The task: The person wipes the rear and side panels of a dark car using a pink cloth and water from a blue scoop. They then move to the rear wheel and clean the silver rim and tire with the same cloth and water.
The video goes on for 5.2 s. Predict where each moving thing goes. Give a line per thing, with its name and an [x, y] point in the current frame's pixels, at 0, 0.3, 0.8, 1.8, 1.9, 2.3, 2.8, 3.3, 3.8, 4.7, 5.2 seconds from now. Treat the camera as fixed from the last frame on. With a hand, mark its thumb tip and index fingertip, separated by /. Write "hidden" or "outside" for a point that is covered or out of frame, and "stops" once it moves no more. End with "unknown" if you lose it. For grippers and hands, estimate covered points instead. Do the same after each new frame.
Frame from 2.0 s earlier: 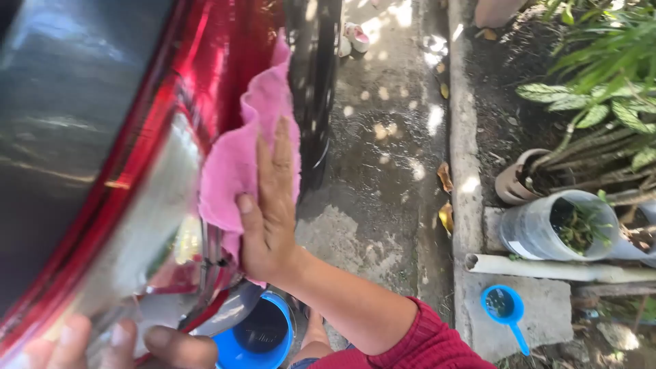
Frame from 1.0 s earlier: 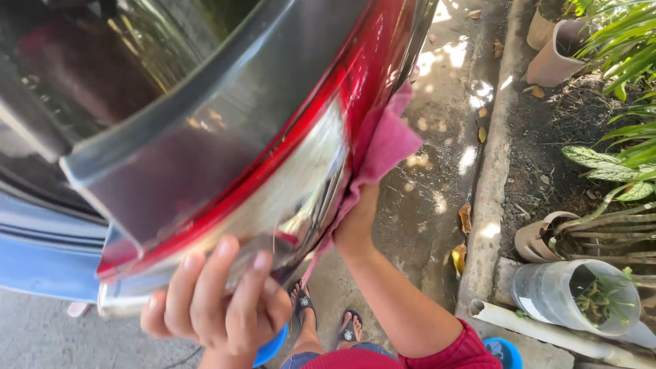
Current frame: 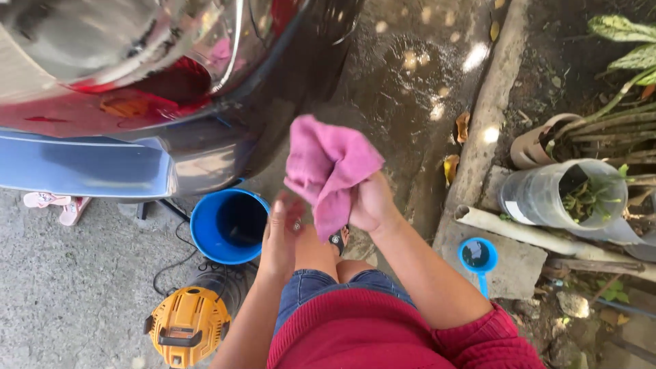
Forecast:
pink cloth: [328, 169] [321, 229] [353, 264] [457, 267] [452, 262] [444, 255] [431, 262] [400, 301] [429, 365] [398, 307] [415, 312]
blue plastic scoop: [478, 255] [478, 255] [478, 255] [478, 255] [478, 255] [478, 255] [456, 244] [417, 270] [373, 316] [417, 336] [449, 344]
left hand: [279, 207]/[285, 193] [309, 230]/[305, 223] [353, 258]/[343, 271] [372, 246]/[375, 245] [362, 241]/[366, 240] [357, 229]/[356, 231] [416, 241]/[411, 232] [390, 271]/[376, 248] [340, 324]/[339, 308] [375, 348]/[378, 328] [401, 352]/[403, 334]
right hand: [360, 160]/[338, 164] [351, 207]/[321, 203] [366, 251]/[356, 265] [482, 275]/[468, 263] [476, 269]/[464, 260] [459, 263]/[457, 259] [440, 265]/[439, 272] [413, 293]/[416, 273] [446, 358]/[427, 330] [401, 339]/[393, 325] [422, 333]/[419, 318]

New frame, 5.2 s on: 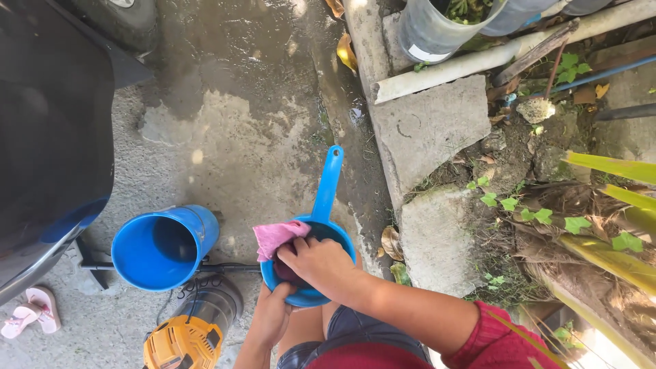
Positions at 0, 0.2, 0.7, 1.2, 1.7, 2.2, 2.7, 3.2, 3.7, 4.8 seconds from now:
pink cloth: [281, 244] [274, 249] [232, 315] [237, 319] [253, 342] outside outside outside outside hidden
blue plastic scoop: [308, 261] [301, 270] [272, 294] [240, 320] [230, 345] outside outside outside outside outside
left hand: [293, 288]/[295, 268] [289, 296]/[288, 285] [280, 316]/[273, 309] [265, 334]/[258, 321] [259, 358]/[254, 342] outside outside outside outside outside
right hand: [301, 259]/[286, 248] [295, 284]/[283, 267] [238, 297]/[209, 309] [244, 352]/[249, 330] [266, 329]/[242, 336] outside outside outside outside outside

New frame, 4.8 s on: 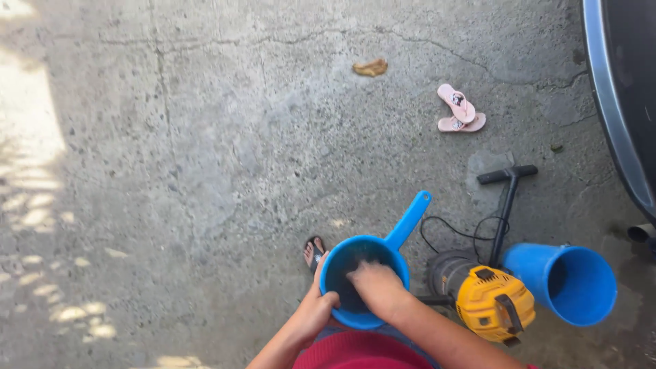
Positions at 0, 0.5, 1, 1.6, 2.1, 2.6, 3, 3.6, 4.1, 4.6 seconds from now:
pink cloth: hidden [330, 206] [375, 80] outside outside outside outside outside outside outside
blue plastic scoop: [364, 281] [348, 208] [392, 85] outside outside outside outside outside outside outside
left hand: [335, 304]/[326, 253] [320, 226]/[325, 194] [370, 101]/[369, 81] outside outside outside outside outside outside outside
right hand: [358, 281]/[354, 283] [326, 208]/[332, 205] [364, 93]/[373, 80] outside outside outside outside outside outside outside

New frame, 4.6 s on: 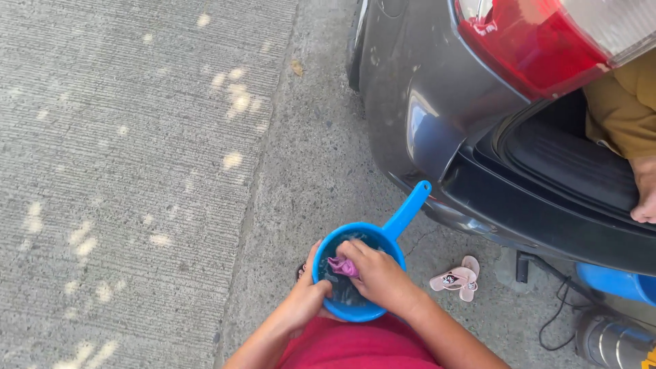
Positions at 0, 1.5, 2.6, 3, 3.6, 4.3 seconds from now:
pink cloth: [342, 268] [300, 137] [293, 141] [291, 139] [268, 105] [364, 104]
blue plastic scoop: [359, 272] [307, 157] [287, 149] [285, 144] [278, 140] [277, 121]
left hand: [327, 293]/[327, 241] [271, 157]/[284, 128] [255, 139]/[276, 116] [252, 135]/[275, 112] [241, 134]/[268, 112] [240, 117]/[263, 95]
right hand: [352, 276]/[340, 259] [295, 156]/[293, 119] [288, 118]/[282, 142] [282, 118]/[279, 143] [266, 123]/[255, 92] [379, 87]/[376, 88]

